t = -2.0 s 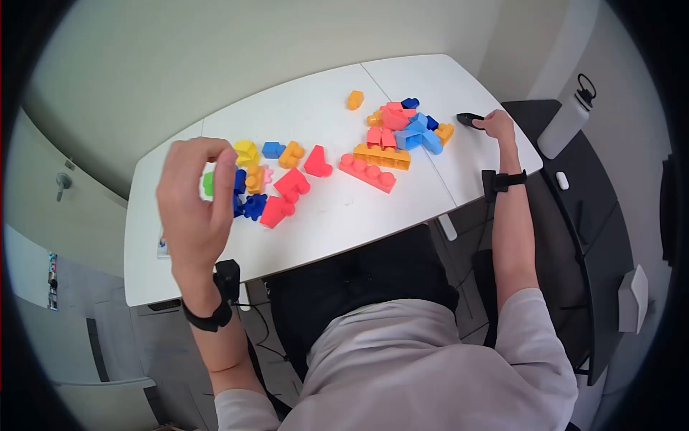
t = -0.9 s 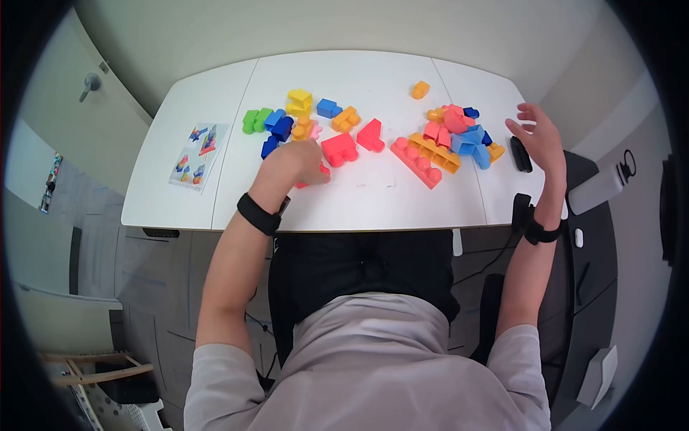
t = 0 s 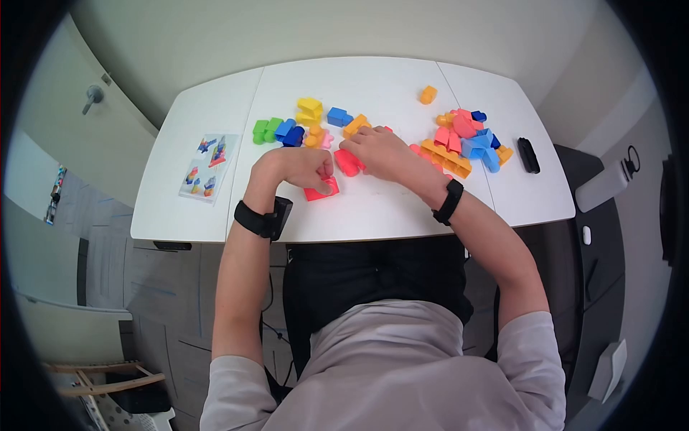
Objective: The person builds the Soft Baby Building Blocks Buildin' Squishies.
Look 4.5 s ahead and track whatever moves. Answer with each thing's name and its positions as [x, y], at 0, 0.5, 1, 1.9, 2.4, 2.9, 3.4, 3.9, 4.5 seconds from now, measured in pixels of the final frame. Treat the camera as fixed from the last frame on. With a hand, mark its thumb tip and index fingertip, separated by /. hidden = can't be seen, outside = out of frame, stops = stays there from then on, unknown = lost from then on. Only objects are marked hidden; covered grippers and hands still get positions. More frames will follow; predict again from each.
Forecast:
red sloped block: [322, 190] [336, 191] [344, 192] [343, 192] [343, 192] [344, 192] [349, 194] [351, 200] [351, 200]
red two-stud block: [348, 162] [374, 188] [376, 192] [381, 196] stops
red sloped block: [382, 143] [382, 143] [382, 143] [382, 143] [410, 169] [408, 190] [414, 193] stops
long pink four-stud block: [426, 157] [426, 157] [426, 157] [426, 157] [426, 157] [426, 157] [428, 168] [423, 155] [382, 184]
left hand: [325, 190]/[323, 171] [340, 186]/[340, 174] [349, 183]/[358, 178] [350, 173]/[351, 154] [350, 175]/[350, 157] [344, 192]/[349, 174] [346, 198]/[350, 174] [348, 178]/[346, 155] [348, 189]/[348, 173]
right hand: [365, 162]/[348, 144] [392, 197]/[378, 177] [388, 191]/[376, 177] [395, 150]/[398, 132] [421, 158]/[427, 156] [400, 177]/[411, 176] [429, 158]/[437, 156] [439, 172]/[441, 152] [404, 187]/[394, 169]

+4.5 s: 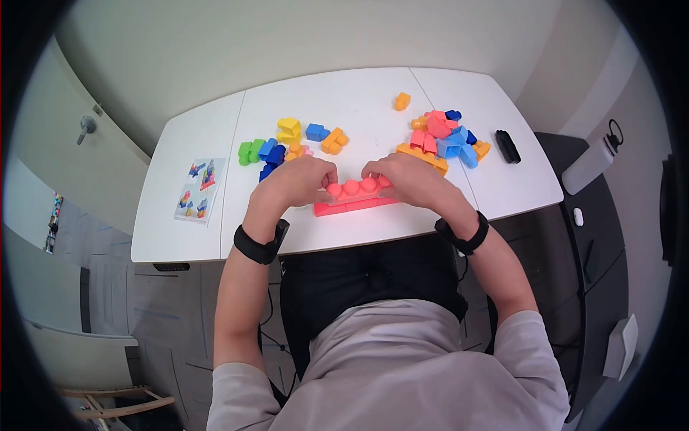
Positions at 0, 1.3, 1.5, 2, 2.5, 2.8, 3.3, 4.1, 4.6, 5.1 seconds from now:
long orange four-stud block: [424, 158] [419, 161] [402, 149] [359, 161] [352, 165] stops
pink single-stud block: [430, 144] [430, 144] [430, 145] [430, 146] [430, 147] [428, 149] [378, 141] [328, 157] stops
left hand: [328, 199]/[327, 184] [304, 163]/[300, 151] [330, 152]/[324, 143] [341, 167]/[336, 154] [332, 174]/[332, 155] [333, 172]/[332, 146] [360, 151]/[353, 132] [326, 157]/[322, 146] [325, 163]/[320, 147] [325, 158]/[322, 136]
right hand: [381, 192]/[369, 175] [442, 167]/[442, 157] [429, 161]/[429, 149] [393, 163]/[390, 145] [434, 145]/[433, 134] [434, 146]/[431, 138] [391, 137]/[394, 131] [403, 137]/[410, 132] [421, 146]/[420, 134] [425, 144]/[421, 141]

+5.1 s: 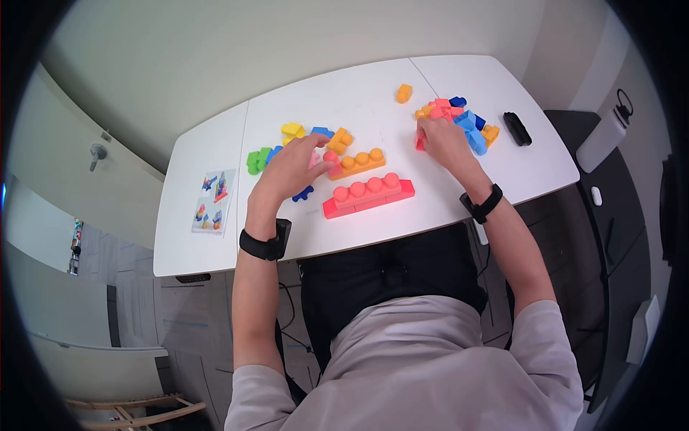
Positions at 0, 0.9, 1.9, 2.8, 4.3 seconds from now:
pink single-stud block: [421, 140] [356, 139] [343, 159] stops
pink single-stud block: [455, 111] [455, 111] [455, 111] [448, 111] [362, 156]
left hand: [328, 161]/[323, 139] [354, 144]/[350, 124] [337, 159]/[338, 140] [326, 160]/[329, 143] [329, 162]/[331, 150]
right hand: [430, 134]/[426, 132] [383, 146]/[384, 134] [453, 96]/[449, 90] [454, 114]/[450, 105] [373, 161]/[367, 141]

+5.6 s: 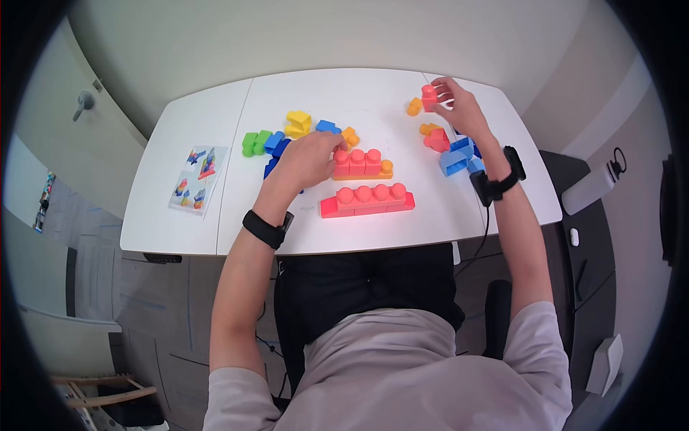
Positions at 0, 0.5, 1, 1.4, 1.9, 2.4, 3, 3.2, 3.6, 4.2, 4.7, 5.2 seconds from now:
pink single-stud block: [341, 162] [345, 164] [346, 164] [347, 172] [345, 179] stops
pink single-stud block: [357, 162] [361, 163] [362, 163] [362, 171] [361, 177] stops
pink single-stud block: [374, 162] [377, 161] [376, 162] [378, 170] [378, 175] [382, 176] [382, 176] [382, 176] [382, 176] hidden hidden hidden
pink single-stud block: [430, 98] [393, 158] [393, 161] [395, 170] [394, 175] stops
orange two-stud block: [350, 137] [350, 137] [350, 137] [350, 137] [350, 137] [350, 137] [350, 140] [350, 138] [390, 135] [392, 180] stops
orange two-stud block: hidden hidden hidden [316, 151] [316, 151] [316, 151] hidden hidden hidden [309, 149] [305, 151] [343, 153]
left hand: [329, 155]/[339, 147] [334, 156]/[343, 149] [334, 158]/[343, 150] [347, 177]/[341, 160] [340, 204]/[344, 172] [326, 145]/[325, 130] [341, 141]/[339, 124] [339, 141]/[340, 124] [376, 141]/[373, 122] [303, 163]/[310, 127] [302, 163]/[309, 131] [340, 164]/[341, 130]
right hand: [431, 102]/[433, 83] [395, 163]/[394, 145] [396, 169]/[395, 150] [397, 180]/[392, 148] [398, 202]/[384, 163] [400, 201]/[388, 163] [403, 202]/[390, 164] [403, 192]/[392, 156] [389, 161]/[397, 116] [391, 195]/[383, 161] [386, 190]/[381, 160] [385, 193]/[381, 159]

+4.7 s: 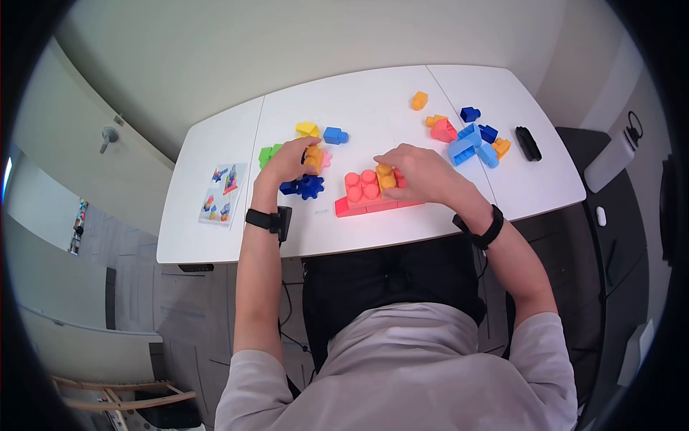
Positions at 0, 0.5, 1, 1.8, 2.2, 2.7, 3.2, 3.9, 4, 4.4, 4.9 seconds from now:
orange two-stud block: [312, 158] [337, 157] [368, 179] [370, 189] stops
orange two-stud block: [501, 148] [501, 148] [501, 148] [501, 148] [500, 148] [506, 131] [393, 137] [376, 170] stops
left hand: [313, 170]/[316, 139] [340, 167]/[339, 135] [369, 193]/[371, 153] [368, 186]/[365, 149] [362, 183]/[357, 152] [357, 174]/[351, 148] [388, 147]/[381, 132] [364, 175]/[367, 159] [363, 175]/[365, 159] [351, 164]/[351, 144] [343, 160]/[343, 145]
right hand: [388, 187]/[381, 158] [388, 189]/[381, 157] [389, 191]/[381, 154] [393, 193]/[387, 156] [489, 135]/[492, 119] [503, 142]/[512, 120] [397, 162]/[395, 114] [397, 167]/[386, 153] [398, 167]/[387, 153] [431, 115]/[433, 100] [427, 125]/[419, 114]

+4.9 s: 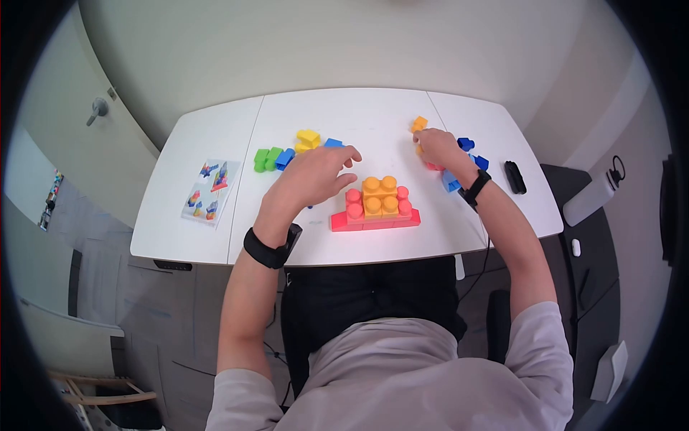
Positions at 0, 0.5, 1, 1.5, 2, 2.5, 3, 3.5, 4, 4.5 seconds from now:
orange single-stud block: [420, 149] [407, 183] stops
orange single-stud block: [419, 124] [419, 124] [419, 124] [419, 124] [418, 128] [401, 133] [374, 153] [354, 190] [363, 193] [363, 193]
left hand: [351, 174]/[352, 159] [357, 184]/[362, 166] [357, 189]/[362, 175] [353, 187]/[359, 168] [289, 148]/[289, 134] [325, 161]/[323, 147] [374, 165]/[366, 142] [349, 194]/[347, 177] [327, 156]/[326, 142] [301, 152]/[312, 138]
right hand: [425, 150]/[418, 138] [416, 182]/[407, 169] [406, 191]/[401, 175] [421, 135]/[409, 118] [425, 138]/[411, 118] [407, 139]/[398, 127] [379, 168]/[374, 145] [411, 188]/[404, 170] [415, 193]/[409, 159] [417, 193]/[410, 164]

